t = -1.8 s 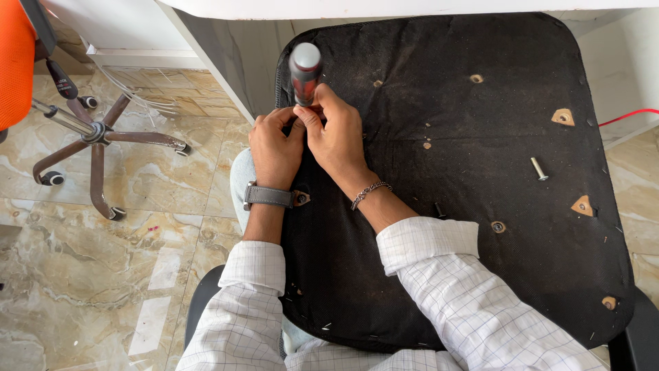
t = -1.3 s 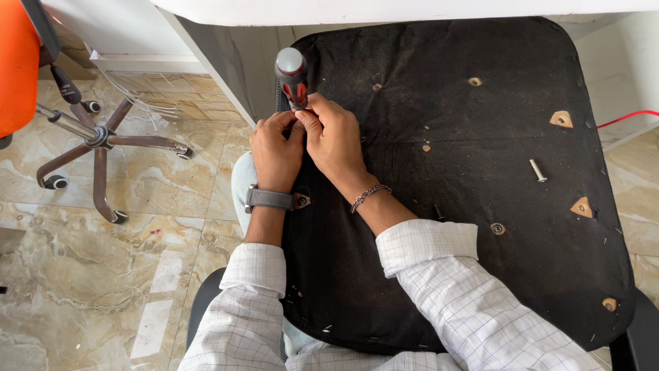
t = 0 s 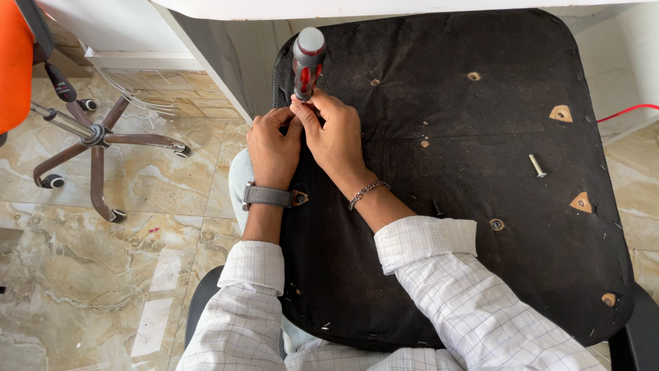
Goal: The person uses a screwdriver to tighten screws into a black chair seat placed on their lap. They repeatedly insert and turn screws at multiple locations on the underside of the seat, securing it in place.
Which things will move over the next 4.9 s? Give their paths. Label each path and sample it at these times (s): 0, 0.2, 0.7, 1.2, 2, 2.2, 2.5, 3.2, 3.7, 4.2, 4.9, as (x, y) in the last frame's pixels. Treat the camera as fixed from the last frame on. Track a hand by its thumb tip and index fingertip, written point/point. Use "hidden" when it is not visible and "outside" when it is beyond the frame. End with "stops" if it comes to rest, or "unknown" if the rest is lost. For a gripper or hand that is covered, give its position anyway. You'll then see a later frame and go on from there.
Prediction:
gray and red screwdriver: (307, 71) (297, 78) (289, 79) (306, 70) (308, 83) (324, 84) (316, 80) (302, 71) (305, 73) (314, 76) (301, 70)

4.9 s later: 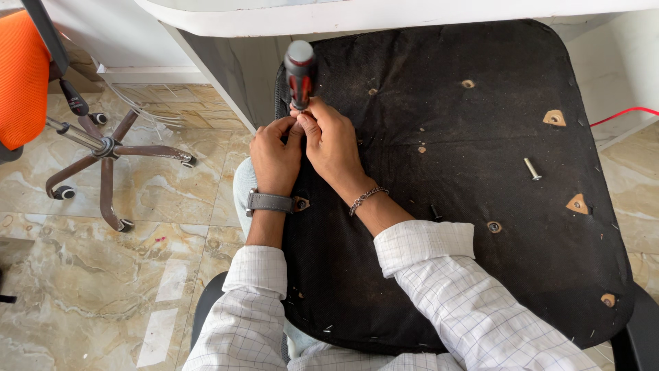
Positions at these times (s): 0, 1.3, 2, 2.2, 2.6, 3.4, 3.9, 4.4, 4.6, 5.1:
gray and red screwdriver: (300, 81) (307, 86) (306, 81) (304, 88) (291, 98) (313, 97) (321, 93) (331, 100) (350, 116) (361, 121)
left hand: (303, 120)/(296, 118) (304, 123)/(298, 119) (303, 122)/(296, 119) (303, 124)/(297, 117) (300, 126)/(296, 120) (302, 125)/(300, 123) (304, 126)/(303, 123) (308, 121)/(311, 114) (320, 124)/(320, 114) (326, 126)/(326, 117)
right hand: (297, 112)/(295, 108) (294, 115)/(296, 110) (299, 113)/(295, 104) (295, 116)/(305, 117) (292, 120)/(298, 121) (292, 117)/(306, 120) (299, 113)/(311, 91) (312, 117)/(320, 91) (319, 122)/(329, 111) (338, 129)/(355, 105)

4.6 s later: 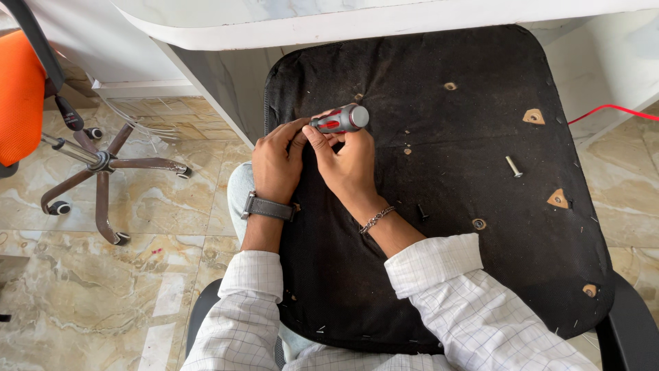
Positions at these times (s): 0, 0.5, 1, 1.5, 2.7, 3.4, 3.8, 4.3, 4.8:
gray and red screwdriver: (336, 122) (346, 126) (342, 129) (340, 126) (335, 129) (336, 134) (335, 135) (337, 130) (337, 130)
right hand: (305, 128)/(315, 117) (323, 135)/(339, 111) (318, 137)/(335, 114) (320, 138)/(342, 110) (318, 139)/(337, 107) (314, 142)/(326, 121) (315, 142)/(323, 114) (316, 139)/(329, 120) (314, 139)/(328, 123)

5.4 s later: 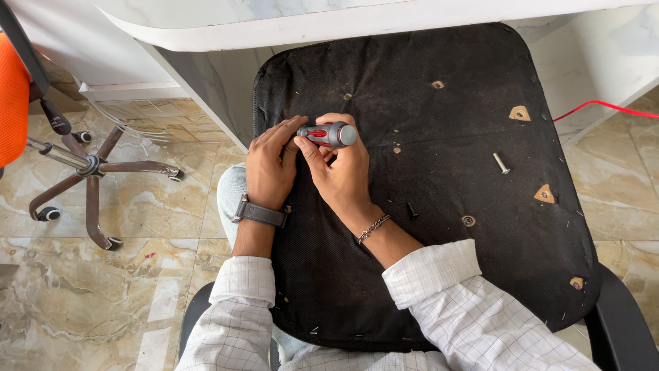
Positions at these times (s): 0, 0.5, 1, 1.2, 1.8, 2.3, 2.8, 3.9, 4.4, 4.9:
right hand: (297, 138)/(315, 119) (304, 141)/(330, 108) (308, 139)/(331, 105) (307, 140)/(327, 106) (308, 137)/(325, 119) (305, 139)/(324, 121) (305, 139)/(319, 116) (303, 136)/(318, 116) stops

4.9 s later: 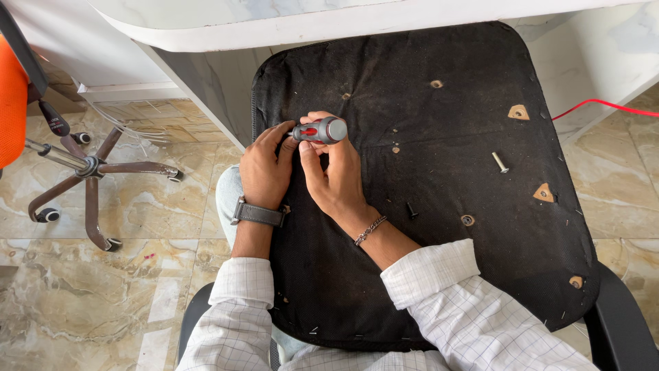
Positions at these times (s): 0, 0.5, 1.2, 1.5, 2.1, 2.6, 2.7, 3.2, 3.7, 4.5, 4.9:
right hand: (303, 143)/(310, 116) (301, 142)/(315, 115) (306, 143)/(320, 113) (298, 137)/(317, 113) (303, 142)/(320, 113) (308, 139)/(322, 108) (302, 137)/(320, 112) (307, 144)/(315, 121) (290, 145)/(311, 134) (304, 140)/(324, 107) (308, 138)/(326, 107)

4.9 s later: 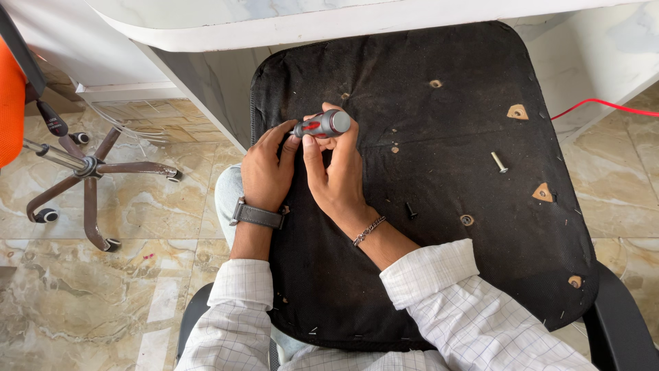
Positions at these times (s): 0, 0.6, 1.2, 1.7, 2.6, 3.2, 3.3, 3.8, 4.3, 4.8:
right hand: (307, 138)/(325, 107) (312, 141)/(328, 107) (300, 138)/(319, 119) (305, 138)/(322, 116) (310, 140)/(325, 104) (309, 141)/(321, 111) (309, 140)/(320, 109) (300, 139)/(316, 111) (305, 139)/(316, 110) (306, 143)/(311, 114)

